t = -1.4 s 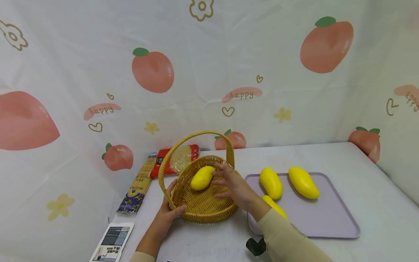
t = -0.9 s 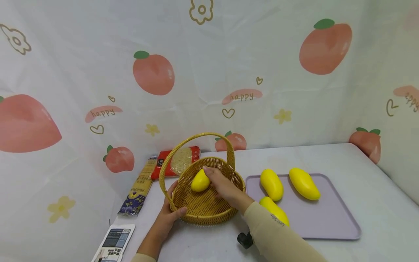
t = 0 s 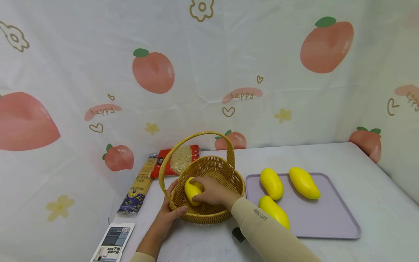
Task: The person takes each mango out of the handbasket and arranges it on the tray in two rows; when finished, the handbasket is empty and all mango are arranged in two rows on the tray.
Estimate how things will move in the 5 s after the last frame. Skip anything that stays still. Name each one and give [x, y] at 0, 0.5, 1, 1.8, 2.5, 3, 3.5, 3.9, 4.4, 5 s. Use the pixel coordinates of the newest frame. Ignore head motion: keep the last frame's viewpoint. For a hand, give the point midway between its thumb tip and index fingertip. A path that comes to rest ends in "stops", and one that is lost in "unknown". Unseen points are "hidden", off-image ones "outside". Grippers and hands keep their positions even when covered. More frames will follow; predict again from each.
yellow mango: [194, 191] [197, 191] [197, 190] [202, 189] [224, 204] [247, 203] [276, 199] [296, 196] [305, 209] [310, 215]
right hand: [188, 193] [192, 193] [194, 190] [198, 189] [219, 205] [244, 206] [274, 200] [293, 196] [303, 207] [307, 213]

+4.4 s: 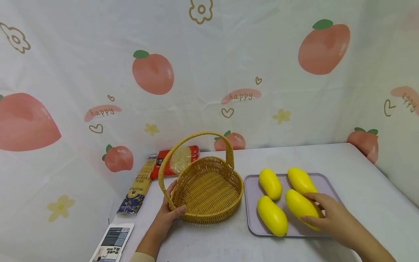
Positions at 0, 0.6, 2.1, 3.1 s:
left hand: [178, 193] [178, 193] [177, 194] [162, 173]
right hand: [302, 207] [305, 212] [318, 202] [304, 167]

